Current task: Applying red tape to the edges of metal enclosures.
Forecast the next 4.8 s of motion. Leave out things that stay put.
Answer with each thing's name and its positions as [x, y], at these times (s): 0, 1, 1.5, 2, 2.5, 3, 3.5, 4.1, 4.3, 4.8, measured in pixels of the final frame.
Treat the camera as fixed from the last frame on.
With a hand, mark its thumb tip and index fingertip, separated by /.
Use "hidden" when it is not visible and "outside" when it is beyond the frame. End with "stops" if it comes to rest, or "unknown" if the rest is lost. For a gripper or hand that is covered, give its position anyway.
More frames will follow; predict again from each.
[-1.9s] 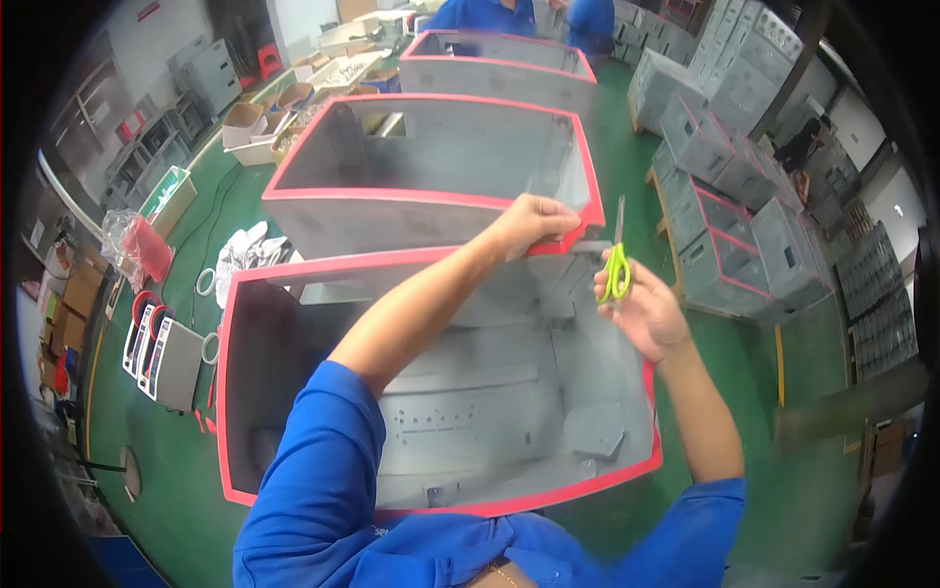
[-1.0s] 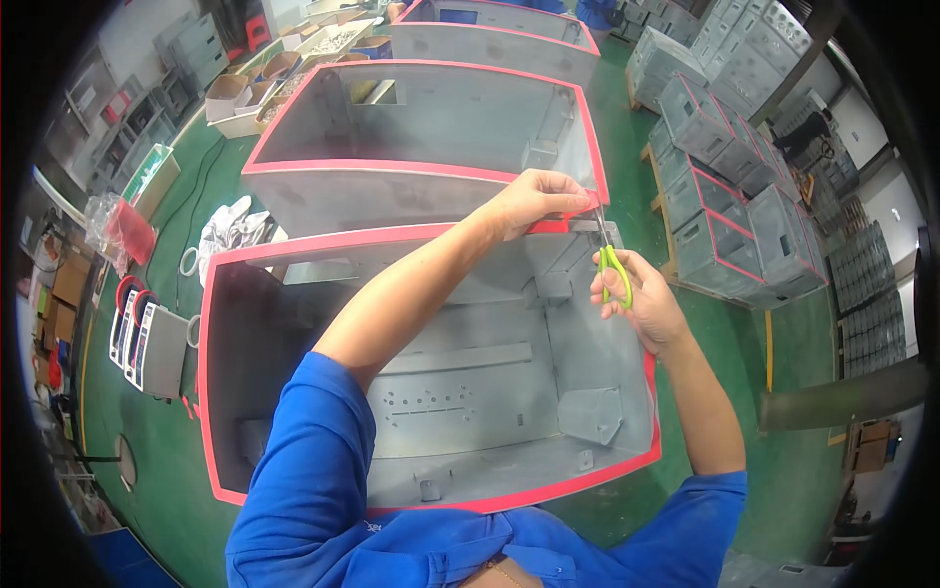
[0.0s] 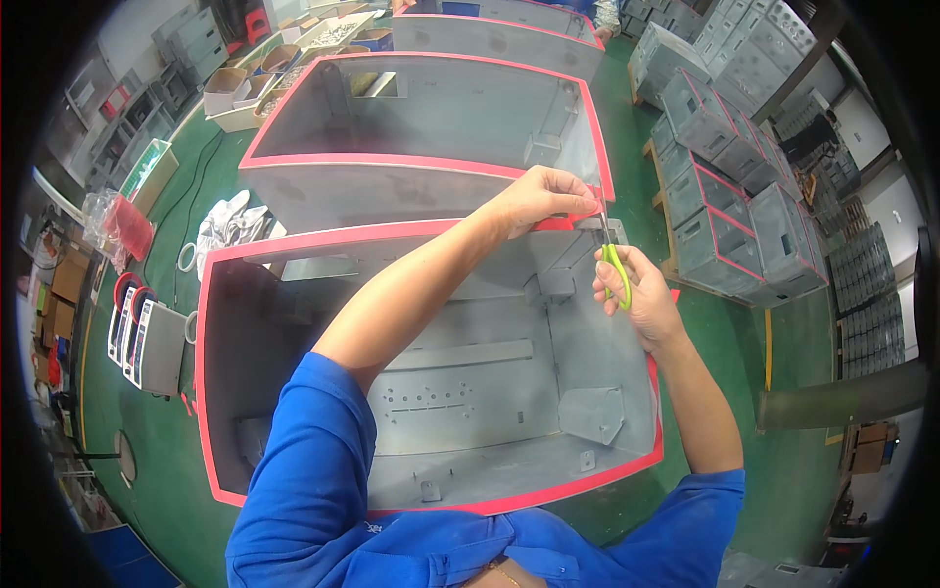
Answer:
yellow-green handled scissors: [611, 256] [611, 259] [613, 258] [653, 247] [610, 260] [138, 265] [209, 356] hidden hidden hidden
long red tape strip: [399, 228] [400, 229] [401, 229] [407, 228] [407, 210] [407, 210] [407, 210] [407, 210] [407, 210] [402, 227]
short red tape strip: [654, 373] [654, 373] [654, 373] [654, 373] [654, 373] [654, 373] [654, 373] [654, 373] [647, 342] [621, 338]
left hand: [592, 207]/[592, 207] [591, 206]/[592, 206] [592, 207]/[595, 208] [592, 208]/[596, 206] [631, 287]/[636, 240] [118, 255]/[130, 238] [182, 321]/[173, 313] [400, 349]/[428, 312] [547, 352]/[573, 318] [579, 242]/[577, 218]
right hand: [599, 263]/[598, 258] [598, 267]/[601, 261] [597, 270]/[603, 262] [630, 255]/[637, 249] [582, 286]/[610, 256] [449, 383]/[397, 350] [622, 344]/[627, 316] [626, 215]/[616, 195] [613, 211]/[594, 193] [634, 244]/[633, 243]

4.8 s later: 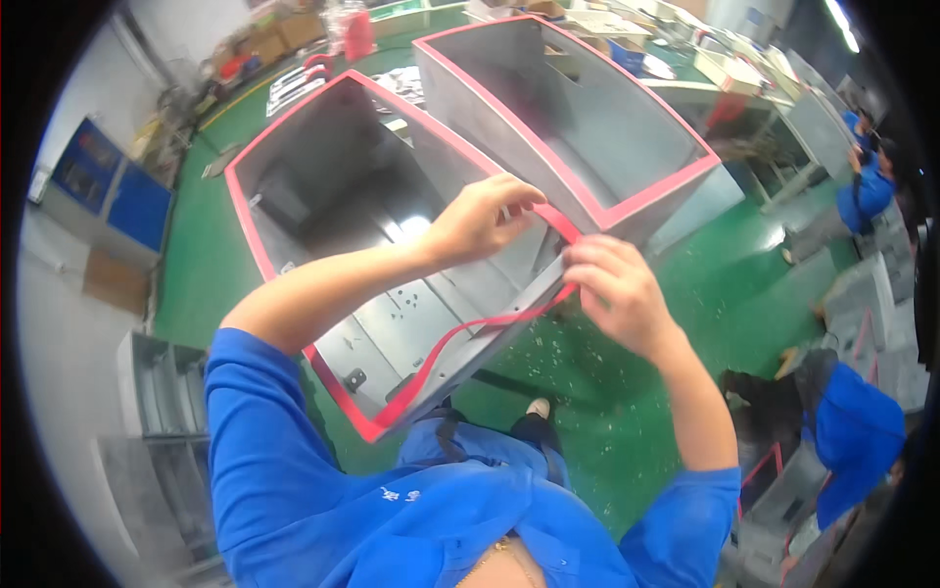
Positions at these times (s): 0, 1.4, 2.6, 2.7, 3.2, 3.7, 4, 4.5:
long red tape strip: [467, 148] [464, 169] [482, 154] stops
short red tape strip: [470, 323] [478, 377] [473, 379] [470, 377] [457, 368] [454, 367] [439, 365] [448, 365]
left hand: [530, 227]/[544, 205] [534, 256]/[561, 238] [536, 274]/[561, 250] [531, 265]/[557, 238] [538, 275]/[577, 254] [529, 271]/[565, 246] [491, 253]/[539, 215] [523, 283]/[573, 266]
right hand: [588, 286]/[579, 276] [580, 327]/[572, 314] [574, 326]/[563, 312] unknown

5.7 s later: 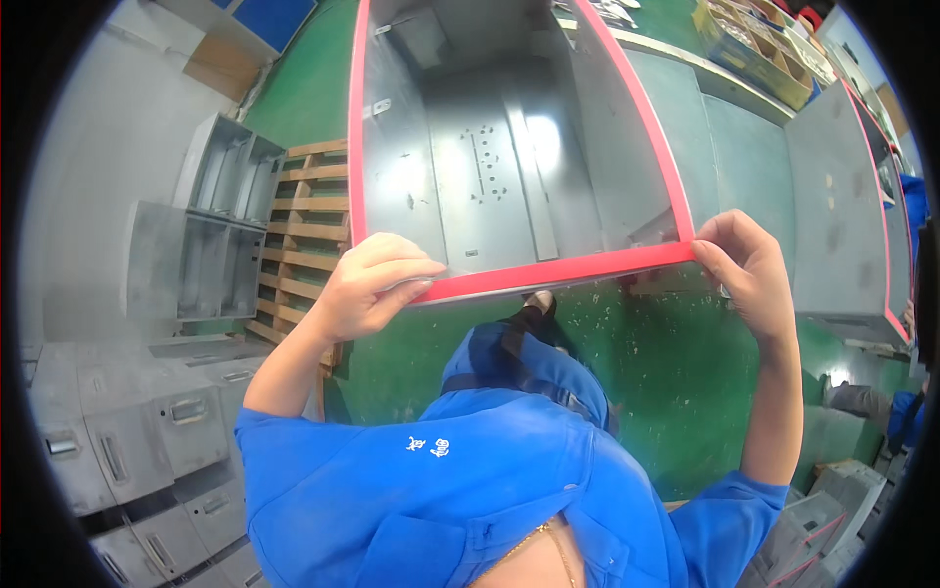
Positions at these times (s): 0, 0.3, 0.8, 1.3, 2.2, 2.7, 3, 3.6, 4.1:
left hand: [420, 285]/[435, 270] [378, 268]/[376, 229] [375, 295]/[367, 244] [362, 292]/[358, 241] [360, 294]/[357, 241] [360, 294]/[357, 242] [360, 295]/[359, 244] [362, 305]/[356, 252] [368, 303]/[357, 248]
right hand: [701, 244]/[701, 247] [698, 239]/[701, 242] [701, 240]/[705, 241] [694, 239]/[691, 240] [690, 242]/[689, 238] [692, 241]/[693, 240] [693, 243]/[694, 239] [709, 243]/[696, 240] [693, 237]/[691, 231]

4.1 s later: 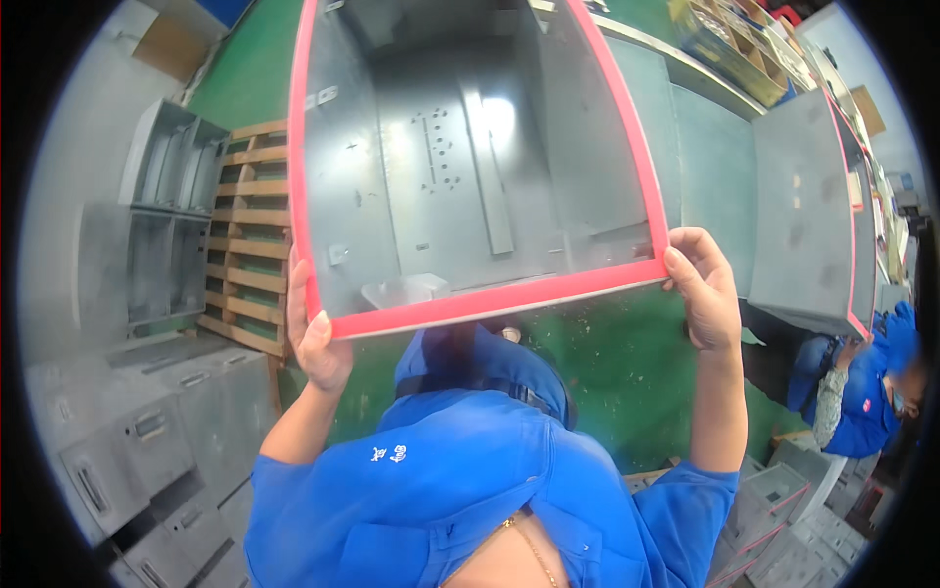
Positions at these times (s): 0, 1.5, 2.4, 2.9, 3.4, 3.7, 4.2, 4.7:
short red tape strip: [499, 298] [482, 308] [498, 310] [499, 304] [517, 296] [513, 296] [510, 291] [505, 283]
left hand: [319, 320]/[302, 258] [516, 256]/[556, 250] [561, 306]/[596, 292] [568, 305]/[602, 286] [321, 340]/[336, 343] [326, 336]/[336, 338] [323, 339]/[334, 334] [322, 346]/[333, 332]
right hand: [667, 251]/[664, 241] [580, 363]/[590, 347] [549, 351]/[555, 332] [586, 338]/[589, 321] [669, 282]/[664, 254] [671, 282]/[671, 271] [682, 273]/[682, 271] [678, 259]/[681, 259]

